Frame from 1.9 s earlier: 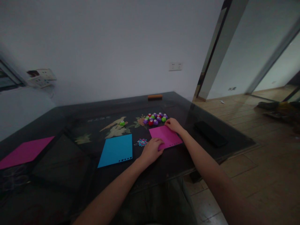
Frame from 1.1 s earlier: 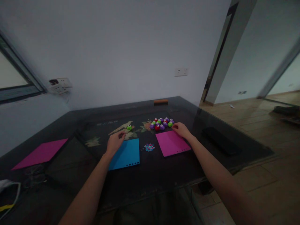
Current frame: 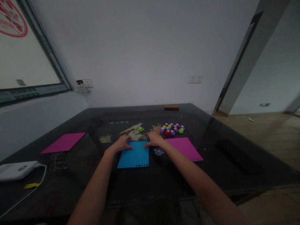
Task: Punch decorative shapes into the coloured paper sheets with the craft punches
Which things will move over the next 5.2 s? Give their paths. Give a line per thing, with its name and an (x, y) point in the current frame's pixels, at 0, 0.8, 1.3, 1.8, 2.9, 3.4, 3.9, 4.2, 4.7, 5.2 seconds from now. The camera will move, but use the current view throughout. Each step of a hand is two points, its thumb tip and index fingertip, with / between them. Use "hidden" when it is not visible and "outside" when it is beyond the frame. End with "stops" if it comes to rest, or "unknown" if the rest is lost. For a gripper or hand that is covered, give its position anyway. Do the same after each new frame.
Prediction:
blue paper sheet: (135, 154) (135, 154) (135, 149) (137, 142) (159, 128) (164, 124) (164, 122) stops
green craft punch: (140, 129) (140, 129) (140, 129) hidden (140, 128) (141, 131) (145, 129) (149, 136) (152, 138) (153, 137)
left hand: (133, 148)/(132, 142) (133, 149)/(132, 142) (132, 140)/(132, 139) (131, 131)/(130, 128) (141, 132)/(141, 126) (142, 133)/(141, 130) (148, 132)/(147, 128) (152, 138)/(151, 135) (150, 136)/(151, 134) (152, 137)/(153, 135)
right hand: (144, 149)/(147, 141) (145, 149)/(145, 141) (146, 144)/(145, 138) (145, 145)/(145, 143) (161, 138)/(161, 133) (164, 135)/(164, 129) (164, 132)/(164, 128) stops

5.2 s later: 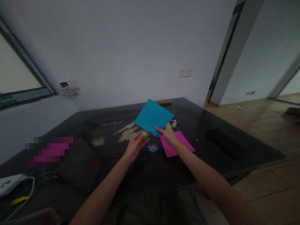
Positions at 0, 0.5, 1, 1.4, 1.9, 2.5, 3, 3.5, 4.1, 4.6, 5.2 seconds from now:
right hand: (155, 128)/(156, 125) (154, 129)/(157, 130) (154, 129)/(155, 129) (154, 128)/(157, 130) (154, 128)/(158, 130) (154, 129)/(160, 132) (153, 130)/(153, 128) (152, 131)/(155, 124) stops

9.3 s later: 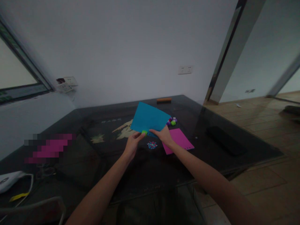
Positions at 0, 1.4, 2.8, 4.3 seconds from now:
blue paper sheet: (150, 119) (150, 119) (149, 119) (155, 113)
green craft punch: (144, 133) (144, 132) (144, 133) (149, 138)
left hand: (146, 134)/(146, 134) (145, 134)/(146, 133) (146, 134)/(146, 133) (151, 142)/(152, 136)
right hand: (150, 130)/(153, 120) (150, 130)/(153, 120) (150, 129)/(154, 120) (154, 125)/(158, 116)

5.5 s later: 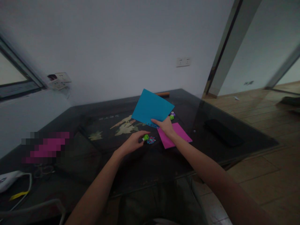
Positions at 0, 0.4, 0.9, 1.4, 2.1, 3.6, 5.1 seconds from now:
blue paper sheet: (152, 109) (153, 108) (167, 99) (174, 102) (190, 98) (161, 122) (174, 133)
green craft punch: (146, 137) (144, 131) (143, 129) (149, 123) (155, 120) hidden (155, 122)
left hand: (142, 142)/(151, 133) (145, 135)/(147, 129) (146, 132)/(146, 127) (151, 126)/(151, 123) (158, 123)/(157, 122) (151, 128)/(150, 129) (168, 149)/(171, 141)
right hand: (152, 120)/(155, 113) (153, 118)/(156, 114) (165, 109)/(167, 106) (172, 112)/(174, 108) (184, 108)/(186, 105) (168, 122)/(166, 122) (178, 126)/(178, 123)

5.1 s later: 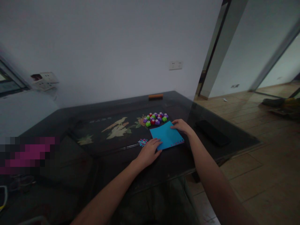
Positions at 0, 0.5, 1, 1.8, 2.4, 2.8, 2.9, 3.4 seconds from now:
left hand: (161, 151)/(163, 143) (161, 151)/(164, 144) (161, 150)/(164, 145) (161, 151)/(164, 144) (161, 151)/(164, 145) (161, 150)/(164, 145) (161, 150)/(164, 145) (157, 139)/(159, 138)
right hand: (171, 128)/(171, 125) (168, 126)/(167, 124) (168, 126)/(166, 125) (167, 127)/(166, 124) (167, 126)/(166, 125) (167, 126)/(167, 125) (168, 126)/(167, 125) (170, 120)/(170, 120)

